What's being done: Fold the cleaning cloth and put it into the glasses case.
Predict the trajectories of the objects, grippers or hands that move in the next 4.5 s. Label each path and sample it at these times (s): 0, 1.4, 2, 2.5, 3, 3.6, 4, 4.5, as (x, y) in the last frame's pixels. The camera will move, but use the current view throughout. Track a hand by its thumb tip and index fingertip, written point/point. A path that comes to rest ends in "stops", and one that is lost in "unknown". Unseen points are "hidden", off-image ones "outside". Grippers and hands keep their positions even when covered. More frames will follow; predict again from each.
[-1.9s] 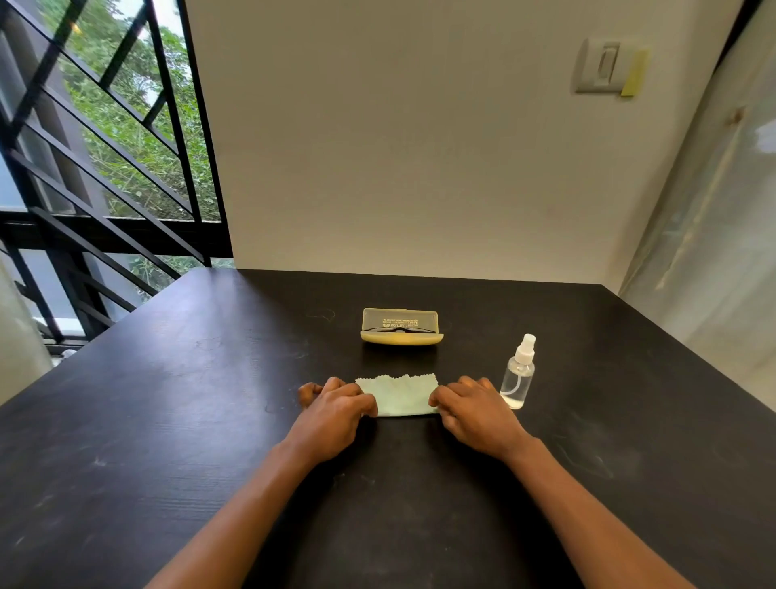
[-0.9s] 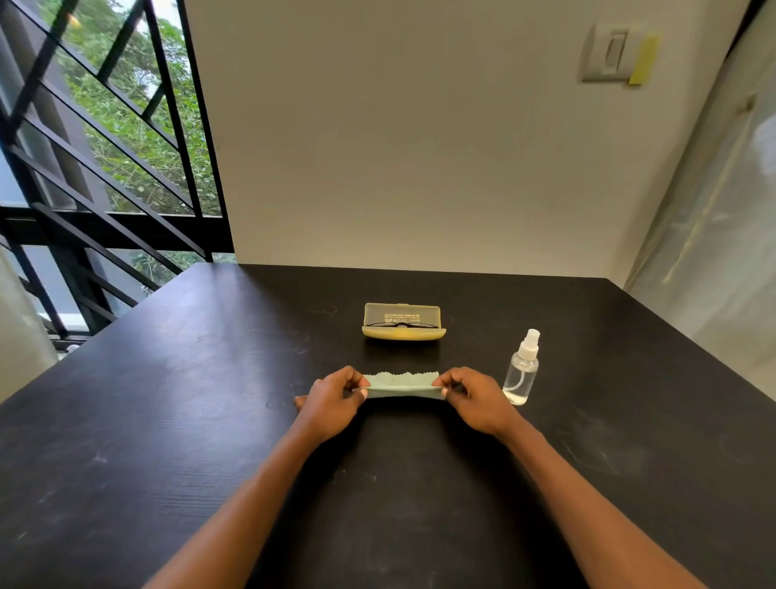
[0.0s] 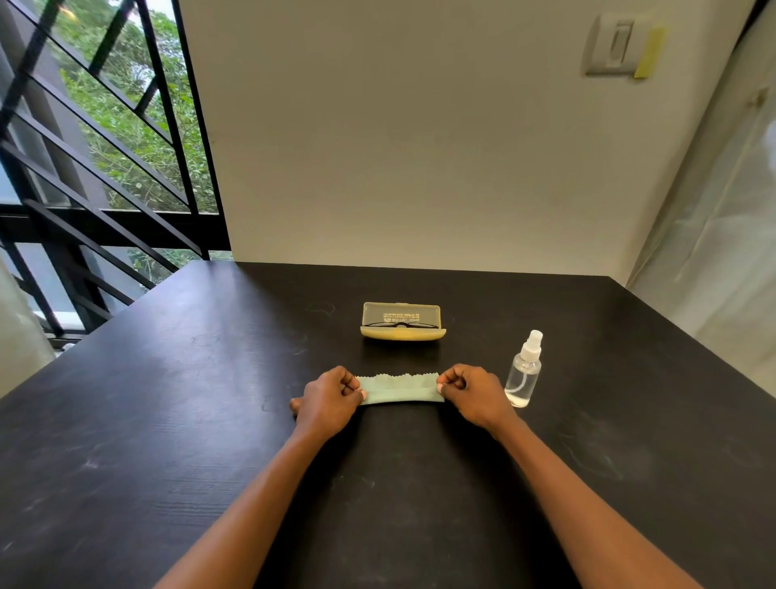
left hand: (362, 384)/(357, 384) (370, 399)/(372, 398) (367, 382)/(369, 379) (365, 378)/(366, 379) (372, 377)/(366, 383) (376, 381)/(365, 382) (371, 381)/(364, 376) (386, 361)/(367, 344)
right hand: (440, 384)/(437, 383) (435, 400)/(428, 390) (442, 384)/(439, 376) (444, 380)/(440, 381) (454, 378)/(444, 375) (428, 409)/(407, 375) (445, 405)/(435, 368) (410, 406)/(400, 380)

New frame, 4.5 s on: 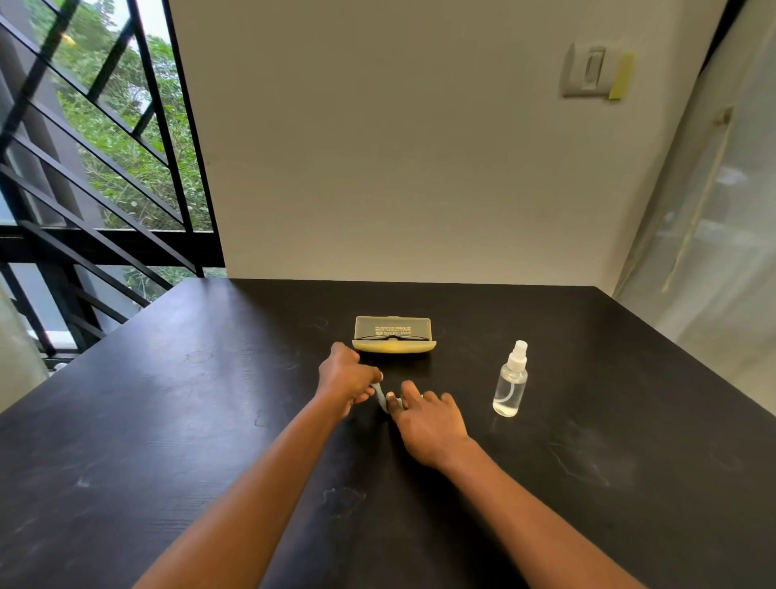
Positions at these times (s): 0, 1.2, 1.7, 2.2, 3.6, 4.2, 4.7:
pale green cleaning cloth: (382, 398) (411, 403) (410, 403) (406, 403) (396, 372) (392, 317) (393, 325)
left hand: (377, 374)/(358, 357) (392, 397)/(397, 389) (394, 400)/(396, 391) (393, 394)/(383, 395) (390, 363)/(389, 358) (378, 316)/(379, 306) (380, 322)/(381, 318)
right hand: (401, 418)/(391, 392) (422, 394)/(424, 392) (423, 395)/(426, 392) (417, 394)/(424, 393) (390, 358)/(391, 369) (400, 317)/(400, 310) (400, 325)/(400, 321)

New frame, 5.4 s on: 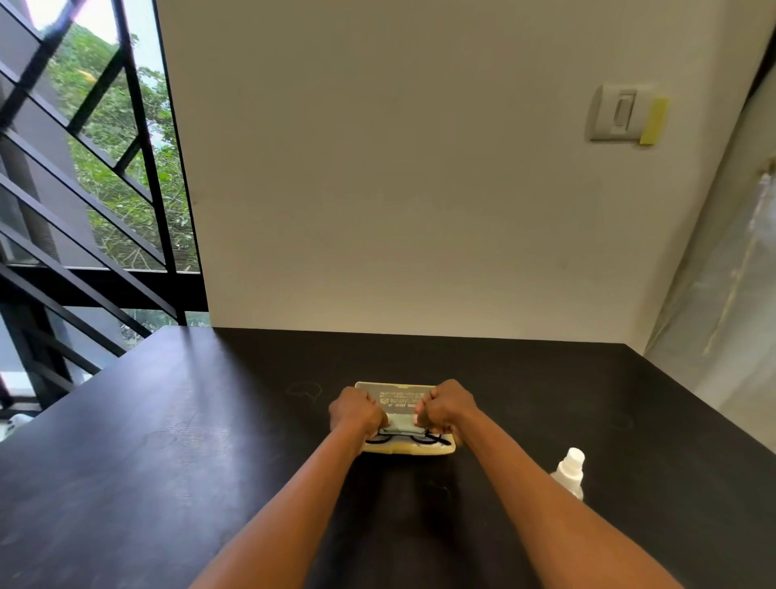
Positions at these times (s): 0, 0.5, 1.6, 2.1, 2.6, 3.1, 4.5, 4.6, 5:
yellow glasses case with translucent lid: (406, 426) (404, 422) (393, 436) (391, 435) (397, 438) (397, 438) (400, 451) (401, 456) (408, 480)
left hand: (388, 419)/(379, 411) (381, 413)/(378, 411) (343, 439)/(356, 432) (384, 446)/(380, 401) (388, 437)/(389, 401) (387, 434)/(389, 400) (359, 434)/(343, 425) (357, 437)/(345, 430) (353, 448)/(354, 451)
right hand: (417, 423)/(419, 416) (432, 391)/(425, 375) (415, 449)/(413, 411) (410, 443)/(403, 402) (413, 446)/(408, 409) (413, 448)/(406, 409) (440, 436)/(448, 420) (450, 438)/(453, 427) (466, 453)/(460, 454)

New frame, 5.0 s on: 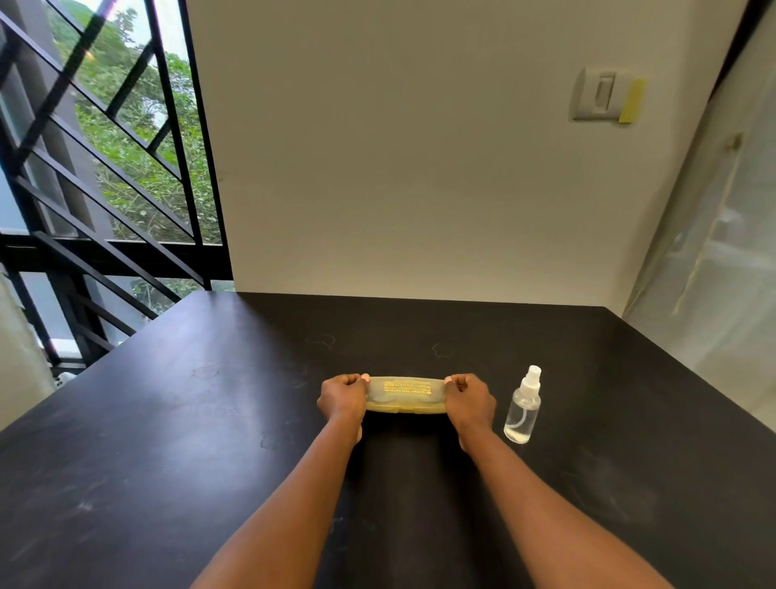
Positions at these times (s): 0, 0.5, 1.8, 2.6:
yellow glasses case with translucent lid: (406, 395) (408, 415) (405, 421) (405, 421)
small clear spray bottle: (524, 408) (524, 408) (524, 408) (495, 394)
left hand: (363, 374)/(364, 377) (362, 394)/(361, 397) (506, 423)/(498, 404) (493, 393)/(486, 375)
right hand: (453, 379)/(449, 381) (460, 402)/(453, 400) (539, 420)/(539, 409) (503, 395)/(502, 376)

